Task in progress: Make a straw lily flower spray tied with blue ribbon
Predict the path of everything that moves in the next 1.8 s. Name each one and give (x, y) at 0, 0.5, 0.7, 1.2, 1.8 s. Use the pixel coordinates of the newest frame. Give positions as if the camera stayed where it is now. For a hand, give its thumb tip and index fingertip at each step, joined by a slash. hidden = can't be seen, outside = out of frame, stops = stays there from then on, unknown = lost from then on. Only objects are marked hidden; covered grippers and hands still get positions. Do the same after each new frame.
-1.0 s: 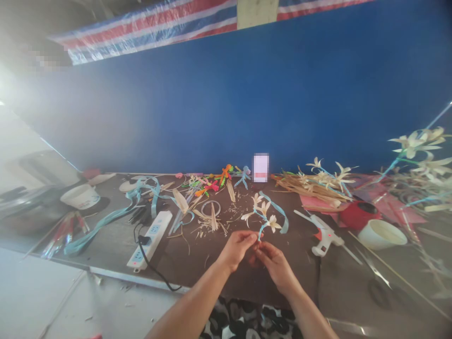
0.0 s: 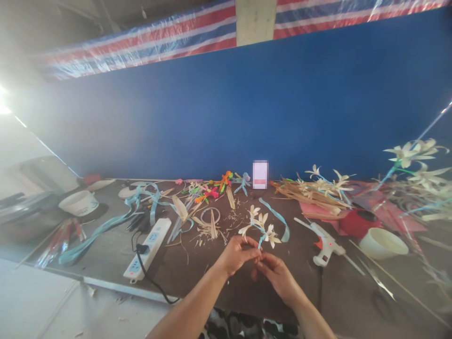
straw lily spray with blue ribbon: (260, 231) (259, 235) (258, 232) (250, 223) (230, 176)
left hand: (261, 251)/(260, 251) (261, 257)/(259, 254) (260, 249)/(258, 249) (255, 231)/(253, 233) (234, 186)/(234, 187)
right hand: (259, 262)/(257, 266) (258, 263)/(255, 269) (257, 257)/(255, 265) (251, 240)/(247, 243) (253, 248)/(251, 248)

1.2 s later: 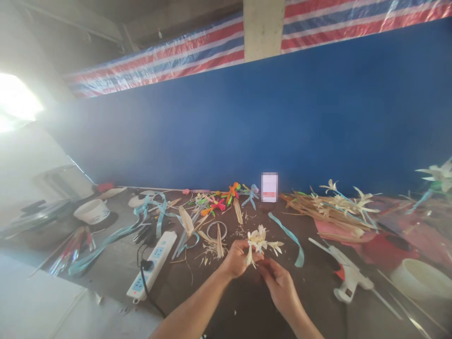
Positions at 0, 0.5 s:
straw lily spray with blue ribbon: (260, 246) (238, 191)
left hand: (265, 258)/(263, 259) (242, 202)/(242, 203)

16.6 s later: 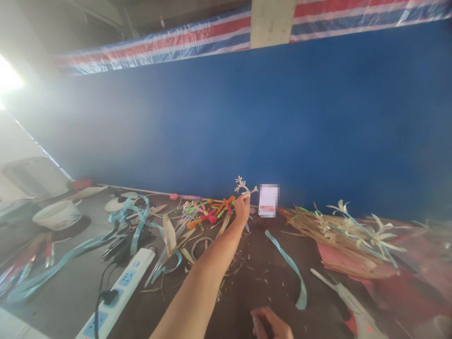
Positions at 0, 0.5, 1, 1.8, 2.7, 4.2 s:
straw lily spray with blue ribbon: (244, 188) (244, 188) (241, 190) (232, 194) stops
flat pale straw husk strip: hidden hidden hidden (207, 268) (207, 268) (172, 261)
left hand: (249, 195)/(249, 193) (247, 194)/(246, 191) (249, 200)/(244, 194) outside/(270, 305) outside/(261, 290) (172, 300)/(175, 280)

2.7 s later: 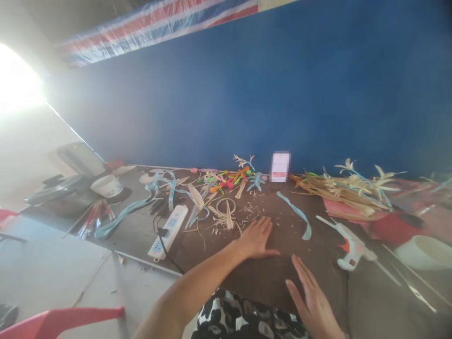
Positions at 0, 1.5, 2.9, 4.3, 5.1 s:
flat pale straw husk strip: (229, 216) (203, 209) (271, 238) (271, 246) (286, 231)
left hand: (279, 255)/(273, 223) (208, 228)/(208, 218) (270, 228)/(270, 233) (268, 222)/(269, 231) (281, 248)/(278, 251)
right hand: (291, 282)/(294, 258) (222, 219)/(223, 219) (287, 253)/(289, 260) (282, 268)/(280, 265) (293, 237)/(290, 235)

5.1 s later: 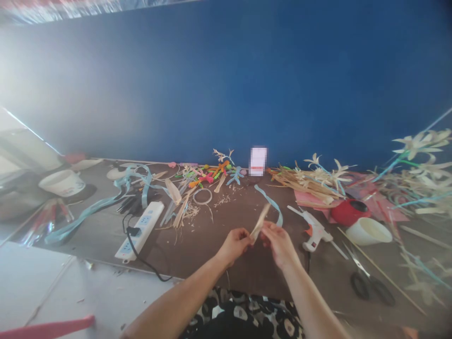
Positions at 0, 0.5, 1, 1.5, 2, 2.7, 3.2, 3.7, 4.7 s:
flat pale straw husk strip: (260, 222) (258, 224) (260, 227) (252, 218) (255, 220) (251, 224) (251, 231) (255, 226) (245, 231)
long thin wooden stick: (379, 268) (379, 268) (379, 268) (366, 255) (289, 243) (247, 232) (265, 211) (245, 236) (269, 203)
left hand: (254, 239)/(251, 242) (255, 246)/(255, 253) (254, 247)/(255, 247) (248, 233)/(248, 238) (249, 233)/(249, 240) (248, 237)/(245, 243) (244, 246)/(242, 250) (242, 236)/(241, 244) (237, 243)/(232, 253)
right hand: (264, 227)/(262, 226) (253, 238)/(253, 242) (260, 226)/(260, 234) (373, 260)/(371, 258) (299, 250)/(296, 250) (250, 234)/(248, 238) (267, 211)/(264, 211) (248, 240)/(243, 239) (271, 207)/(268, 203)

